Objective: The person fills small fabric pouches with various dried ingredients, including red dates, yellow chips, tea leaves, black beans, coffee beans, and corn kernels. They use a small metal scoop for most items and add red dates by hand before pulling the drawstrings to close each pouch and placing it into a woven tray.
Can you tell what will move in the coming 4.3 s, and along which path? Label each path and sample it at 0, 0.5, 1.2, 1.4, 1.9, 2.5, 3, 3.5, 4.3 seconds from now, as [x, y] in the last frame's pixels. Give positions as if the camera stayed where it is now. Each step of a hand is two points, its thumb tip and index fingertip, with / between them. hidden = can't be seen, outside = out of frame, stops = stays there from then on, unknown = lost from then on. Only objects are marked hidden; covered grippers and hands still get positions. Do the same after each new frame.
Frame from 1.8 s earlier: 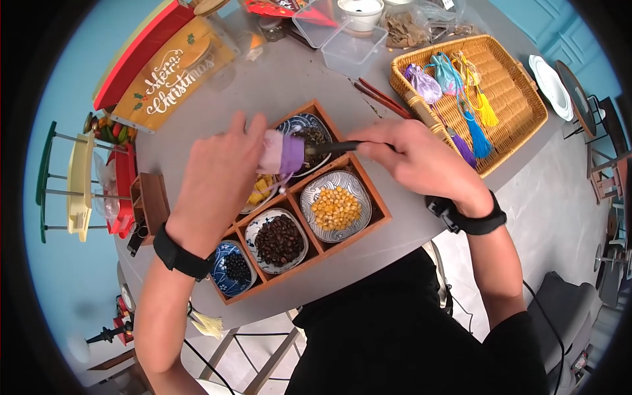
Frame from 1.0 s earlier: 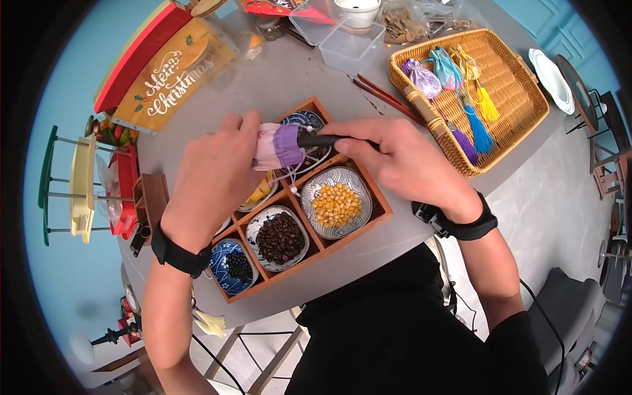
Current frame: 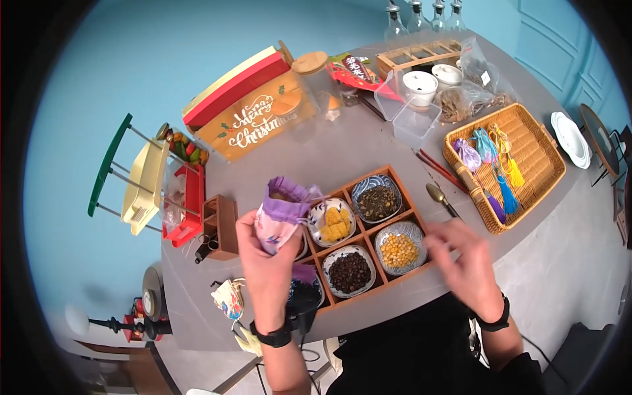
pink pouch with purple top: [280, 214] [324, 226] [226, 283] [206, 308] [226, 301] [221, 299] stops
gold pouch with yellow tassel: [500, 141] [500, 141] [500, 141] [500, 141] [498, 142] [497, 144] [526, 179] [394, 282] [394, 254]
left hand: [298, 228]/[269, 212] [323, 247]/[296, 221] [184, 300]/[187, 294] [184, 312]/[184, 307] [230, 308]/[218, 298] [229, 300]/[227, 291] [300, 302]/[304, 306] [380, 282]/[376, 276] [365, 257]/[362, 257]
right hand: [431, 243]/[434, 228] [332, 230]/[329, 231] [408, 222]/[396, 217] [448, 221]/[439, 217] [513, 191]/[512, 192] [498, 143]/[505, 137] [516, 192]/[520, 176] [397, 285]/[390, 266] [408, 264]/[415, 259]

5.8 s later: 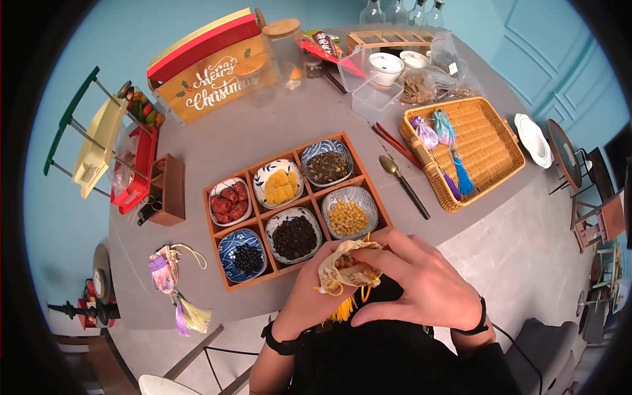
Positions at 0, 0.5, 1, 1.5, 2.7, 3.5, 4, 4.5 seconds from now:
metal scoop with black handle: [404, 185] [404, 185] [404, 185] [404, 185] [404, 185] [406, 185] [402, 217] [354, 225]
gold pouch with yellow tassel: [348, 268] [371, 263] [354, 276] [337, 251] [327, 236] [332, 205] [322, 207] [330, 222]
left hand: [358, 281]/[355, 246] [372, 296]/[371, 268] [347, 313]/[350, 279] [359, 267]/[336, 223] [326, 258]/[324, 224] [308, 220]/[322, 187] [317, 225]/[321, 193] [311, 232]/[329, 204]
right hand: [363, 289]/[366, 263] [392, 290]/[395, 275] [377, 282]/[382, 275] [363, 294]/[366, 254] [397, 240]/[389, 229] [420, 212]/[429, 207] [436, 239]/[430, 229] [388, 236]/[381, 222]

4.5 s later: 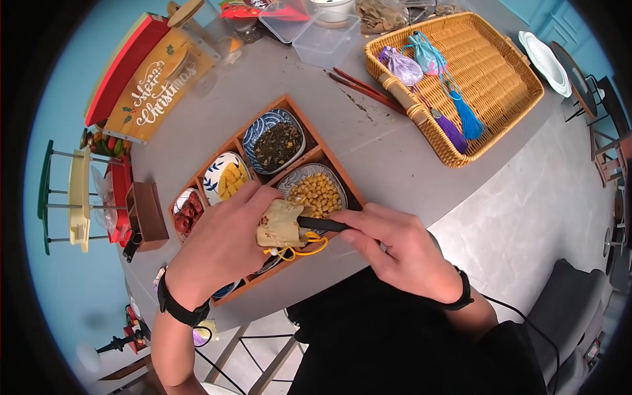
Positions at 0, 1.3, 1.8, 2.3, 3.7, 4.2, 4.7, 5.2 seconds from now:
metal scoop with black handle: [311, 223] [314, 214] [313, 221] [389, 173] hidden [388, 162] stops
gold pouch with yellow tassel: [280, 224] [280, 218] [278, 218] [237, 212] [214, 202] [155, 279] [164, 288] [164, 287]
left hand: [261, 243]/[273, 203] [259, 242]/[255, 202] [260, 237]/[255, 196] [236, 227]/[219, 187] [186, 194]/[215, 184] [128, 284]/[134, 274] [151, 291]/[148, 290] [174, 290]/[164, 286]
right hand: [357, 234]/[343, 216] [373, 228]/[354, 210] [377, 233]/[361, 212] [436, 201]/[428, 183] [200, 199]/[214, 192] [294, 198]/[277, 140] [436, 153]/[428, 136] [481, 124]/[475, 112]

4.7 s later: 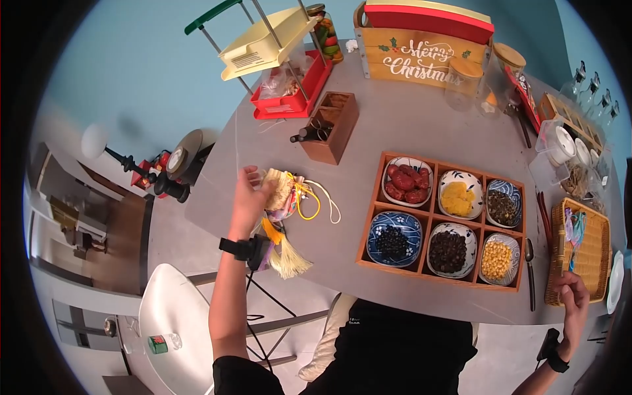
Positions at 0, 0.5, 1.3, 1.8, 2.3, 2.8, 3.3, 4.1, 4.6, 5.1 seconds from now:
light blue pouch with blue tassel: [578, 226] [578, 226] [576, 228] [592, 280] [489, 320] [464, 338] [469, 324] [472, 324] [474, 321] [463, 343]
left hand: [269, 180]/[264, 176] [294, 203]/[286, 190] [347, 226]/[350, 236] [462, 301]/[462, 289] [476, 328]/[489, 306] [454, 337]/[473, 322] [462, 338]/[461, 322] [465, 334]/[461, 333] [465, 321]/[474, 307] [457, 340]/[465, 321]
right hand: [565, 286]/[563, 276] [578, 289]/[578, 282] [578, 227]/[581, 223] [587, 289]/[596, 278] [517, 323]/[526, 298] [478, 348]/[486, 341] [476, 336]/[478, 338] [480, 345]/[482, 334] [475, 351]/[489, 342] [483, 364]/[492, 359]

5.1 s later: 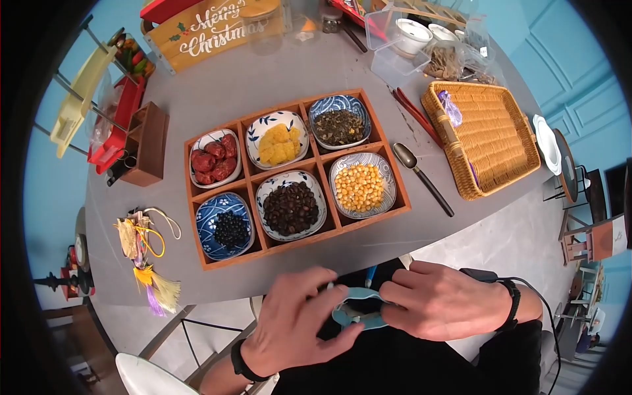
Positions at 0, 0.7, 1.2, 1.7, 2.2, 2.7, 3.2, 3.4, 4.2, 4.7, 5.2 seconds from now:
metal scoop with black handle: [423, 178] [423, 178] [423, 178] [423, 178] [423, 178] [423, 178] [423, 178] [423, 178] [426, 175] [436, 173] [447, 175]
light blue pouch with blue tassel: [358, 308] [358, 333] [349, 305] [319, 292] [281, 306] [258, 250] [271, 207] [271, 204] [265, 208] [255, 209] [235, 252]
left hand: [346, 309]/[336, 287] [335, 359]/[341, 351] [329, 334]/[331, 327] [330, 314]/[292, 293] [324, 299]/[277, 262] [269, 273]/[240, 228] [253, 240]/[255, 187] [245, 241]/[251, 182] [236, 239]/[243, 187] [249, 241]/[242, 188] [247, 271]/[232, 212]
right hand: [405, 318]/[413, 309] [403, 343]/[406, 328] [395, 315]/[405, 308] [373, 313]/[375, 303] [319, 341]/[310, 329] [449, 206]/[450, 198] [434, 198]/[446, 179] [431, 195]/[444, 179] [435, 191]/[442, 185] [444, 192]/[450, 188] [451, 193]/[454, 184]

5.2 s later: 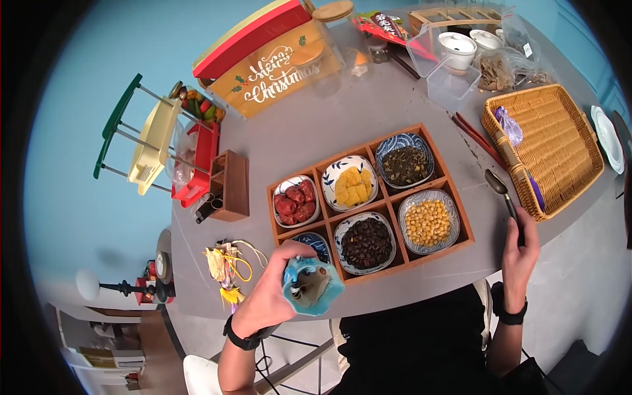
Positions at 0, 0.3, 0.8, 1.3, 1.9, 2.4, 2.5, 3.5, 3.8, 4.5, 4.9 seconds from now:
metal scoop with black handle: [509, 202] [428, 283] [388, 244] [395, 248] [366, 256] [413, 239] [415, 234] [484, 199] stops
light blue pouch with blue tassel: [311, 285] [325, 278] [337, 257] [330, 252] [335, 254] [324, 259] [317, 261] [254, 278] [330, 272] [283, 297] [203, 273]
left hand: [321, 300]/[308, 255] [329, 297]/[318, 248] [327, 280]/[328, 241] [319, 274]/[323, 234] [327, 269]/[327, 232] [314, 278]/[313, 242] [309, 280]/[305, 244] [281, 289]/[232, 269] [360, 282]/[301, 261] [259, 288]/[258, 284] [187, 270]/[187, 265]
right hand: [514, 221]/[517, 211] [469, 290]/[454, 267] [406, 261]/[376, 251] [415, 260]/[387, 250] [385, 271]/[362, 259] [455, 253]/[440, 238] [457, 248]/[444, 232] [494, 227]/[498, 214] [339, 303]/[344, 251] [347, 281]/[333, 255] [470, 241]/[465, 221]

